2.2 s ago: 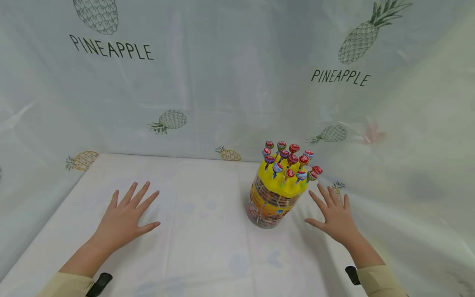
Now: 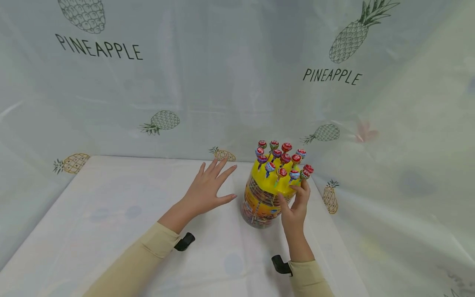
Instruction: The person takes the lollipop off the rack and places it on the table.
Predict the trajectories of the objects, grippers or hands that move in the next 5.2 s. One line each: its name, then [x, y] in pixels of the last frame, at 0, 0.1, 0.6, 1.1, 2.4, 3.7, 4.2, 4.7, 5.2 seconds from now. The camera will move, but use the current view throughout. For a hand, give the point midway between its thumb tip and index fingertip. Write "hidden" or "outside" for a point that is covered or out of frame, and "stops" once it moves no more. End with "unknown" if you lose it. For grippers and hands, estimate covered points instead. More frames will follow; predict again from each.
green lollipop with red stick: [262, 145] [262, 145] [262, 145] hidden [238, 151] [226, 195] [228, 202] stops

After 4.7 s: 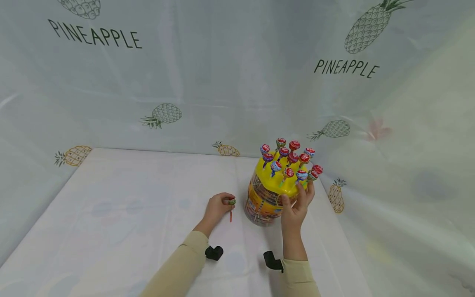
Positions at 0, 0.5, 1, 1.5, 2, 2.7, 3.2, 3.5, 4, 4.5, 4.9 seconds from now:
blue lollipop with yellow stick: [265, 149] [265, 149] [265, 149] [265, 149] [265, 149] [266, 151] [266, 151] [264, 146] [244, 153] [235, 173] [226, 185]
left hand: [235, 206] [234, 207] [231, 204] [239, 181] [254, 162] [270, 153] [271, 153] [268, 149] [248, 157] [238, 176] [229, 189]

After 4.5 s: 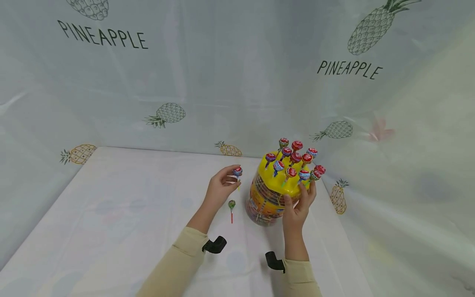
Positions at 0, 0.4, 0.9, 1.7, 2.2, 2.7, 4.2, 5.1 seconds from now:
blue lollipop with yellow stick: [237, 172] [228, 184] [221, 197] [222, 202] stops
left hand: [241, 175] [231, 188] [224, 201] [226, 207] [225, 208] [224, 209] [224, 204] [258, 163]

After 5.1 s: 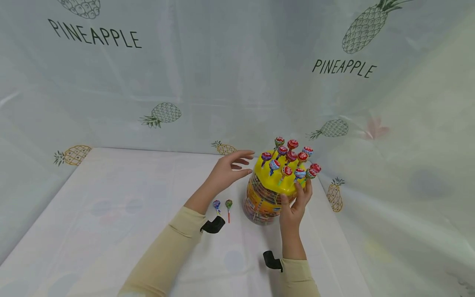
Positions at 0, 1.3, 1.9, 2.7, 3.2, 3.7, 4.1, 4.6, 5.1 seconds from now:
purple lollipop: [266, 157] [262, 153] [235, 164] [209, 190] [203, 201] stops
left hand: [254, 162] [266, 160] [237, 169] [210, 194] [204, 206] [206, 208] [206, 208] [207, 206] [216, 205]

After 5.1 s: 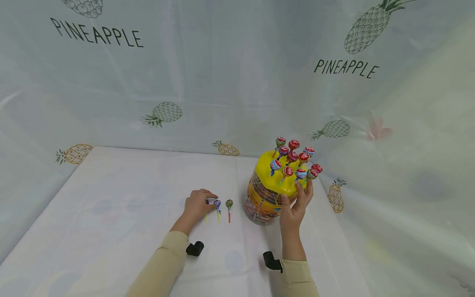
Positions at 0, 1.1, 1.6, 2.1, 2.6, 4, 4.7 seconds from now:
green lollipop with red stick: [281, 142] [281, 142] [281, 142] [281, 144] [280, 145] [216, 173] [197, 194]
left hand: [217, 205] [242, 171] [265, 153] [281, 150] [282, 151] [218, 178] [196, 199]

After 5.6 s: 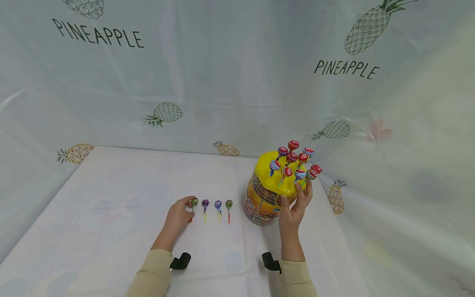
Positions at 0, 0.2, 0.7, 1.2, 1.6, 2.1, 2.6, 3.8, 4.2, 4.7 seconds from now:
light blue lollipop with yellow stick: [275, 166] [275, 166] [275, 166] [275, 166] [275, 166] [275, 166] [275, 166] [275, 163] [252, 153] [225, 168]
left hand: [193, 208] [193, 209] [193, 209] [199, 191] [220, 173] [253, 161] [276, 163] [279, 164] [256, 155] [229, 170]
right hand: [292, 190] [292, 190] [292, 190] [292, 190] [292, 190] [292, 190] [292, 190] [300, 176] [298, 177] [298, 173]

